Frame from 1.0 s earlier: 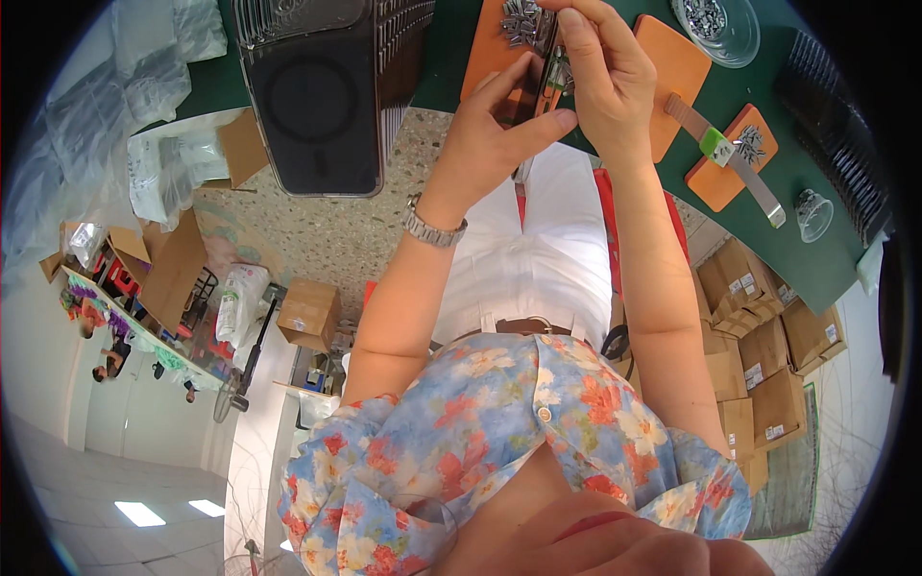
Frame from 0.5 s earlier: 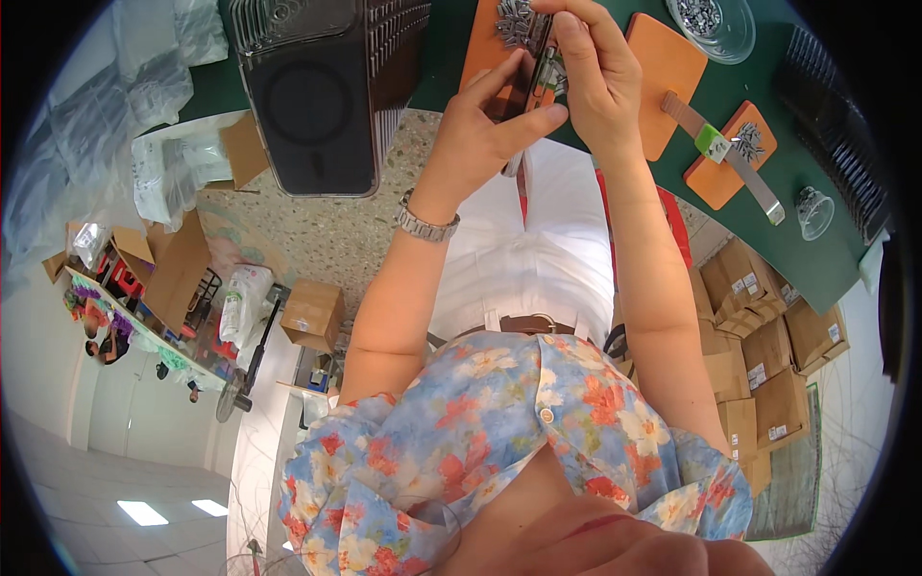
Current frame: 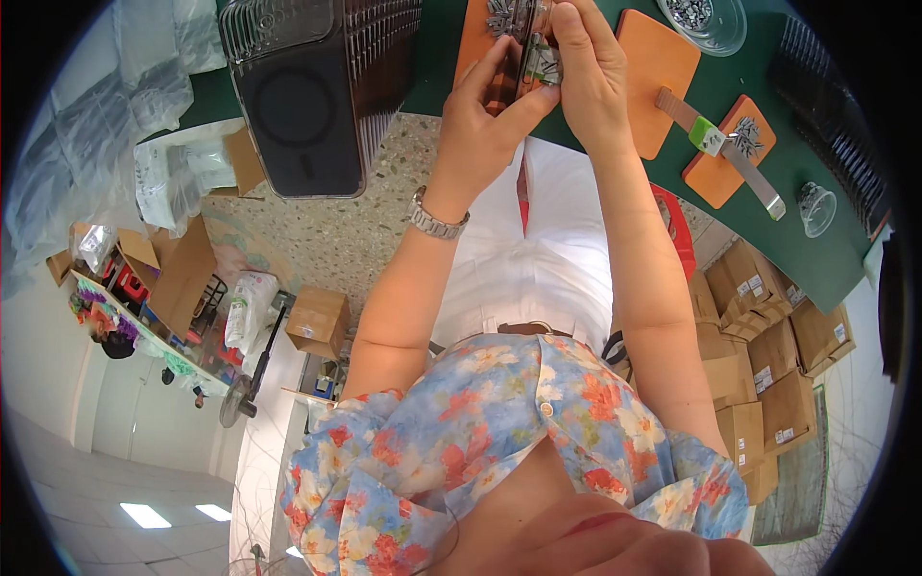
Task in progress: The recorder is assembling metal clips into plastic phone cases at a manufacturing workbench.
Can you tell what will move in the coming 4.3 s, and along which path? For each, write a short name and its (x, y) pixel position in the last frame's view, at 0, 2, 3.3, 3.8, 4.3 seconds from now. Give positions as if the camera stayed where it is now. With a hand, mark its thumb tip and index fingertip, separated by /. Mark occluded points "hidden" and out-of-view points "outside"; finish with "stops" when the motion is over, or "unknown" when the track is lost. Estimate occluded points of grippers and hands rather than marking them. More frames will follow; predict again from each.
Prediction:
clear phone case with black back: (516, 60) (506, 101) (486, 83) (535, 65) (535, 66)
left hand: (552, 102)/(516, 53) (529, 156)/(502, 94) (502, 123)/(504, 70) (563, 119)/(527, 48) (563, 123)/(525, 59)
right hand: (559, 9)/outside outside (555, 53)/(560, 44) (578, 33)/(567, 27) (580, 33)/(570, 36)

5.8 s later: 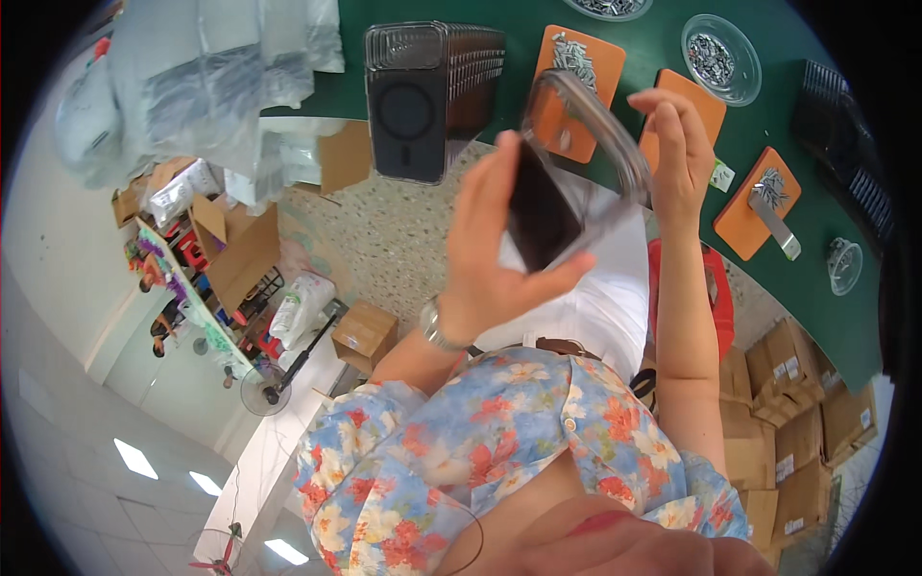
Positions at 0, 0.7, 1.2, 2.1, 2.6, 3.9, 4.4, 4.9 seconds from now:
clear phone case with black back: (565, 173) (345, 102) (324, 100) (393, 125) stops
clear phone case with black back: hidden hidden hidden (727, 56) (748, 179) (555, 191) (573, 178) (571, 166)
left hand: (571, 237)/(488, 127) (398, 133)/(305, 100) (380, 137)/(285, 113) unknown
right hand: (660, 109)/(639, 102) (605, 169)/(600, 173) (583, 171)/(583, 174) (580, 215)/(578, 220) (614, 212)/(613, 210) (657, 131)/(650, 117) (652, 130)/(655, 115) (669, 112)/(671, 120)

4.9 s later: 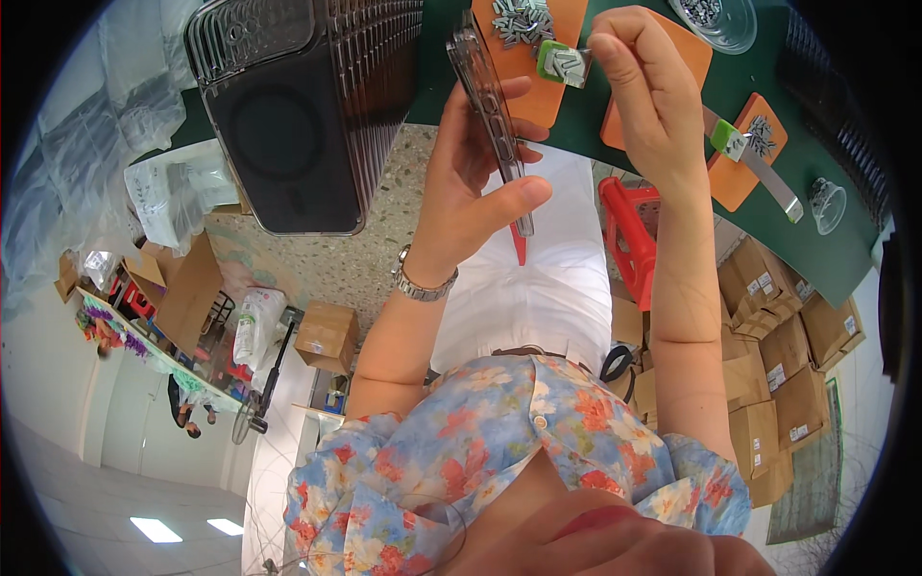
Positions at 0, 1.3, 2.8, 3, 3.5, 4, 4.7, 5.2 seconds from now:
clear phone case with black back: (493, 118) (538, 86) (496, 123) (491, 124) (497, 120) (497, 118) (494, 119) (505, 116)
left hand: (550, 192)/(492, 67) (580, 141)/(529, 62) (513, 148)/(509, 110) (508, 151)/(504, 115) (516, 149)/(504, 106) (518, 147)/(508, 106) (514, 147)/(499, 100) (524, 150)/(511, 96)
right hand: (603, 46)/(606, 54) (583, 22)/(578, 43) outside outside outside (581, 3)/(581, 5) (645, 56)/(616, 31) (606, 65)/(594, 52)

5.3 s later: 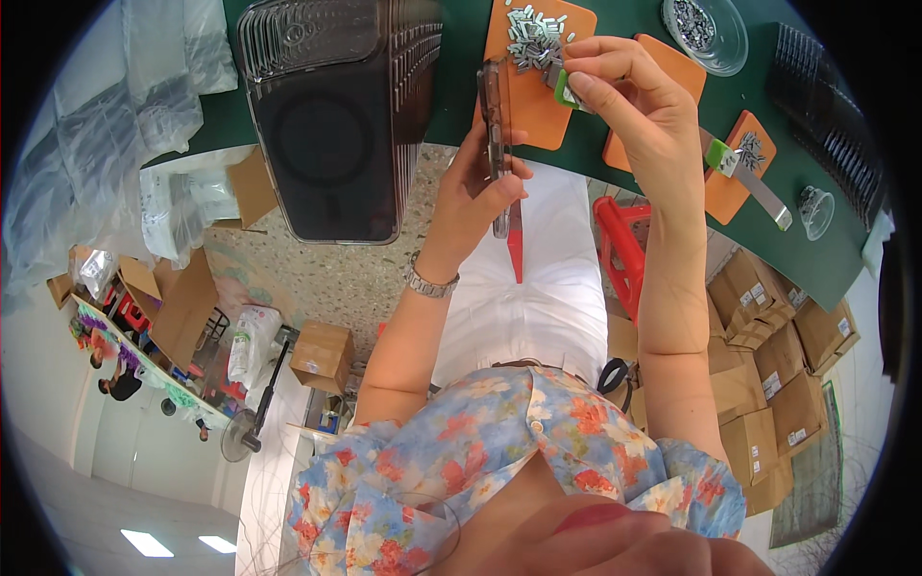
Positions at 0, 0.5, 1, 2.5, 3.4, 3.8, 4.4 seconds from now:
clear phone case with black back: (496, 137) (512, 133) (499, 103) (473, 89) (516, 128) (513, 117) (523, 122)
left hand: (514, 174)/(501, 115) (541, 189)/(510, 108) (534, 158)/(498, 77) (502, 146)/(446, 70) (538, 175)/(505, 109) (541, 164)/(503, 94) (545, 172)/(514, 106)
right hand: (584, 81)/(573, 70) (572, 95)/(566, 79) (560, 96)/(555, 81) (514, 68)/(519, 51) (608, 92)/(593, 77) (624, 88)/(624, 84) (595, 95)/(618, 91)

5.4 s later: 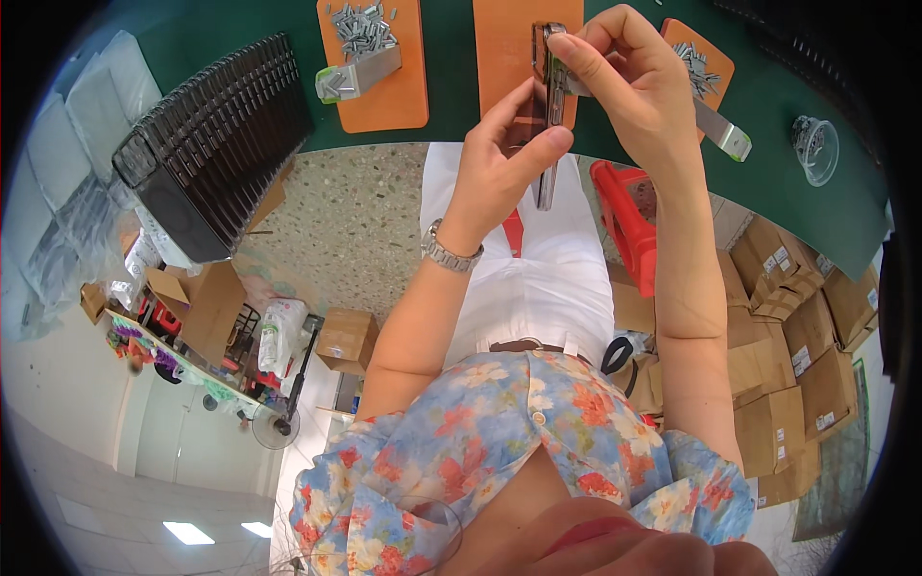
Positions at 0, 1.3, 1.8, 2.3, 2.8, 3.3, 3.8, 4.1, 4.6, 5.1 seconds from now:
clear phone case with black back: (545, 108) (609, 165) (583, 185) (525, 171) (523, 150) (526, 149) (527, 150) (532, 159) (563, 171) (605, 199)
small metal clip: hidden hidden hidden hidden (708, 125) (707, 148) (700, 139) (659, 117) (657, 105) hidden
left hand: (555, 131)/(549, 94) (548, 113)/(627, 149) (569, 225)/(555, 147) (531, 201)/(506, 149) (531, 187)/(507, 130) (529, 186)/(511, 136) (530, 190)/(512, 138) (538, 192)/(523, 147) (557, 218)/(540, 148) (595, 250)/(596, 173)
right hand: (563, 37)/(588, 52) (694, 110)/(615, 40) (605, 141)/(590, 110) (618, 59)/(621, 51) (718, 135)/(696, 91) (725, 153)/(706, 120) (728, 148)/(705, 124) (672, 125)/(653, 95) (664, 106)/(655, 86) (669, 139)/(676, 114)

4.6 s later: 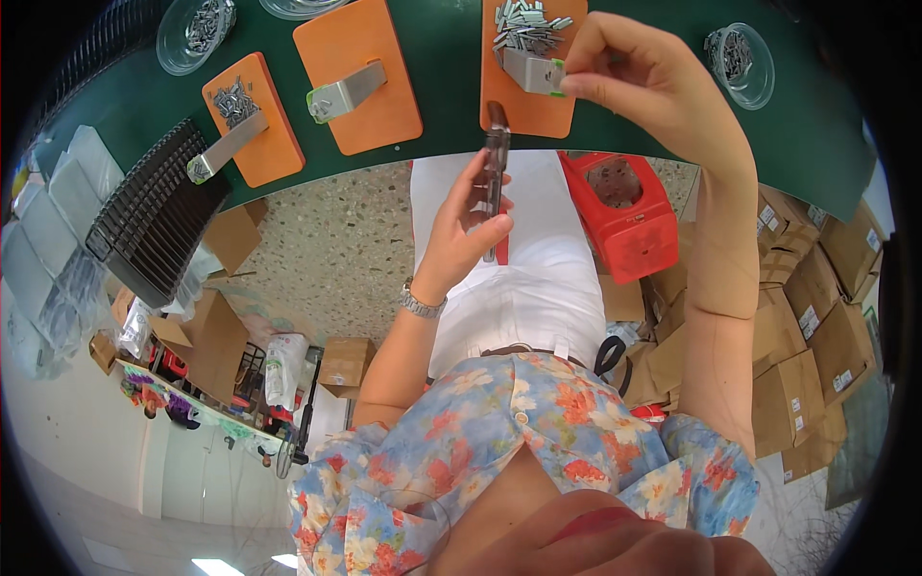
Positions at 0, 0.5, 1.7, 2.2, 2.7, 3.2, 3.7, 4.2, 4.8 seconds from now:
clear phone case with black back: (493, 173) (547, 191) (522, 98) (522, 40) (450, 92) (106, 210) (126, 221) stops
left hand: (502, 221)/(477, 155) (545, 245)/(538, 167) (560, 168)/(538, 125) (548, 74)/(544, 59) (469, 139)/(420, 54) (180, 149)/(132, 173) (178, 168)/(121, 201) unknown
right hand: (567, 78)/(552, 61) (566, 110)/(566, 81) (524, 22)/(513, 27) outside (493, 16)/(490, 47) (429, 45)/(404, 53) (452, 120)/(443, 124) (492, 157)/(483, 155) (484, 16)/(503, 16)

